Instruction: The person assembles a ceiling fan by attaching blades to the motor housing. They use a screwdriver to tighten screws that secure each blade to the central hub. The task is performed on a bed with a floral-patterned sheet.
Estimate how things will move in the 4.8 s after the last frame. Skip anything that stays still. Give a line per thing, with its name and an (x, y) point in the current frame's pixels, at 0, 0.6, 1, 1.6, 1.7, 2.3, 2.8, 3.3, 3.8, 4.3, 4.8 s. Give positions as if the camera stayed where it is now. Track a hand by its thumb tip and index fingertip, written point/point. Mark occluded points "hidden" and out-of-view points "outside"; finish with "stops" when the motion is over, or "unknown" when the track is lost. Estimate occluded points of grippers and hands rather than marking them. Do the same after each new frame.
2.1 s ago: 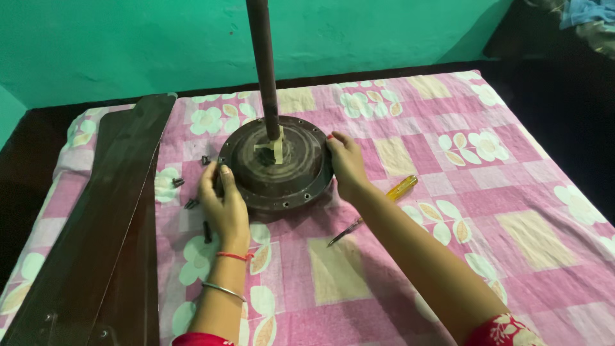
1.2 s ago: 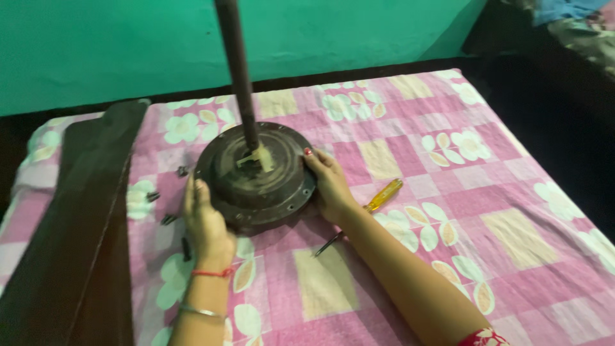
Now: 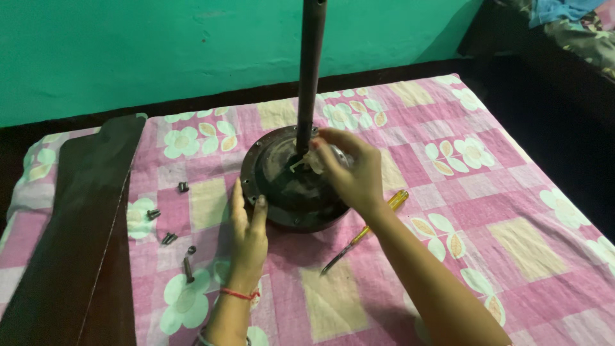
dark brown fan motor with downrod: (300, 178) (298, 173) (297, 175) (297, 175) (297, 175) (297, 175) (297, 175) (307, 167) (302, 166) stops
long dark bolt: (188, 270) (177, 278) (170, 283) (146, 251) (160, 242) (272, 188) (317, 129) (302, 129) (295, 129) hidden hidden
small metal nut: (191, 250) (191, 250) (191, 250) (251, 207) (262, 200) (327, 153) (326, 105) hidden hidden hidden hidden
left hand: (264, 196)/(243, 174) (212, 193)/(209, 193) (193, 269)/(174, 259) (152, 252)/(154, 242) (159, 242)/(160, 233) (254, 184)/(250, 173) (293, 128)/(282, 121) (280, 132)/(272, 133) (288, 136)/(278, 132) stops
right hand: (322, 145)/(323, 132) (297, 137)/(313, 134) (254, 171)/(265, 160) (205, 279)/(184, 270) (214, 272)/(200, 263) (340, 164)/(339, 150) (340, 114)/(337, 102) (317, 129)/(312, 117) (310, 135)/(308, 121) (311, 138)/(309, 123) (308, 138)/(297, 129)

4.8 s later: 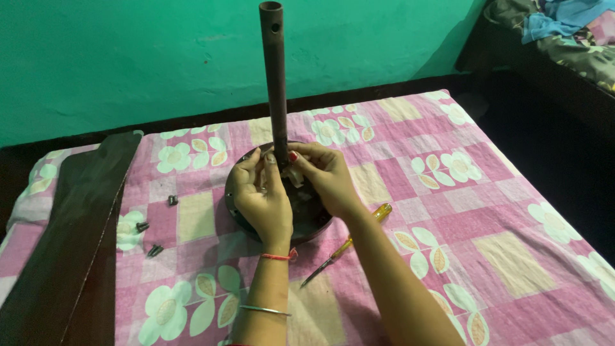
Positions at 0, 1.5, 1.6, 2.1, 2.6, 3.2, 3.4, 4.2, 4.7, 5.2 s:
left hand: (270, 159)/(263, 152) (276, 161)/(274, 154) (276, 160)/(274, 154) (276, 160)/(274, 155) (283, 162)/(274, 153) stops
right hand: (291, 157)/(281, 148) (305, 149)/(302, 139) (302, 153)/(299, 142) (302, 153)/(298, 140) (299, 152)/(294, 144) (296, 152)/(291, 141) (298, 151)/(292, 140) (295, 150)/(289, 141) (303, 148)/(299, 138) (299, 150)/(296, 141)

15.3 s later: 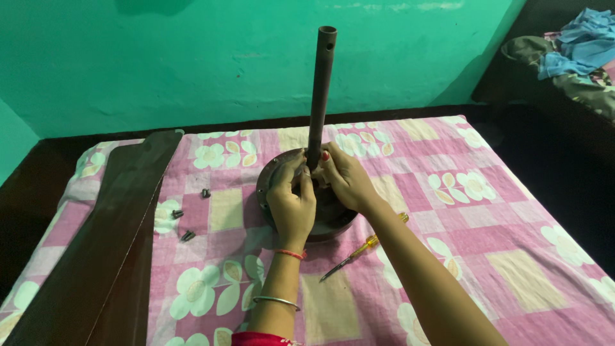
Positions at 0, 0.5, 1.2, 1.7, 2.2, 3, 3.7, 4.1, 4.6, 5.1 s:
dark brown fan motor with downrod: (312, 190) (311, 192) (310, 191) (309, 191) (310, 193) (290, 193) stops
left hand: (306, 168)/(305, 153) (303, 169)/(305, 153) (289, 190)/(288, 170) (277, 207)/(259, 200) (264, 205)/(263, 193) (239, 191)/(235, 194) (236, 200)/(237, 204) (238, 194)/(235, 202) (237, 196)/(236, 201) (216, 195)/(214, 201)
right hand: (324, 155)/(315, 156) (329, 161)/(320, 143) (352, 177)/(346, 166) (357, 179)/(345, 167) (357, 183)/(344, 167) (346, 189)/(338, 190) (338, 198)/(328, 203) (338, 208)/(332, 215) (339, 200)/(331, 206) (337, 186)/(349, 175)

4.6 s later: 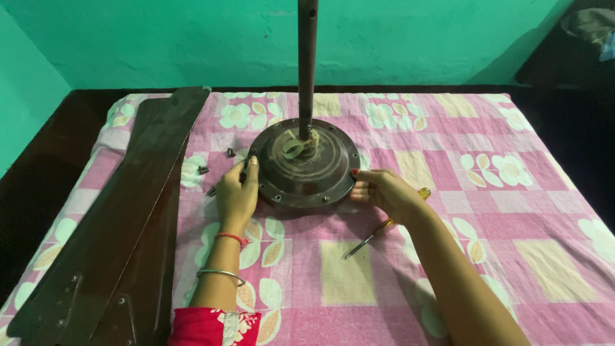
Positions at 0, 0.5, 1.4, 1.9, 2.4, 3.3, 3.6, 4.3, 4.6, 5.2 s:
brown fan blade with bracket: (137, 201) (137, 201) (139, 198) (113, 114) outside (498, 153) (503, 167) (500, 173) (499, 172) (478, 165)
left hand: (254, 159)/(253, 164) (233, 156)/(231, 163) (169, 218)/(114, 189) (164, 158)/(63, 116) (247, 149)/(117, 28) (416, 185)/(427, 159) (397, 185)/(416, 161) (360, 176)/(362, 151) (364, 183)/(365, 160) (365, 168)/(363, 155)
right hand: (357, 172)/(348, 177) (356, 155)/(370, 145) (180, 237)/(164, 205) (190, 189)/(166, 142) (250, 141)/(211, 97) (489, 172)/(477, 138) (483, 183)/(482, 150) (479, 196)/(469, 161) (473, 194)/(461, 163) (448, 191)/(440, 151)

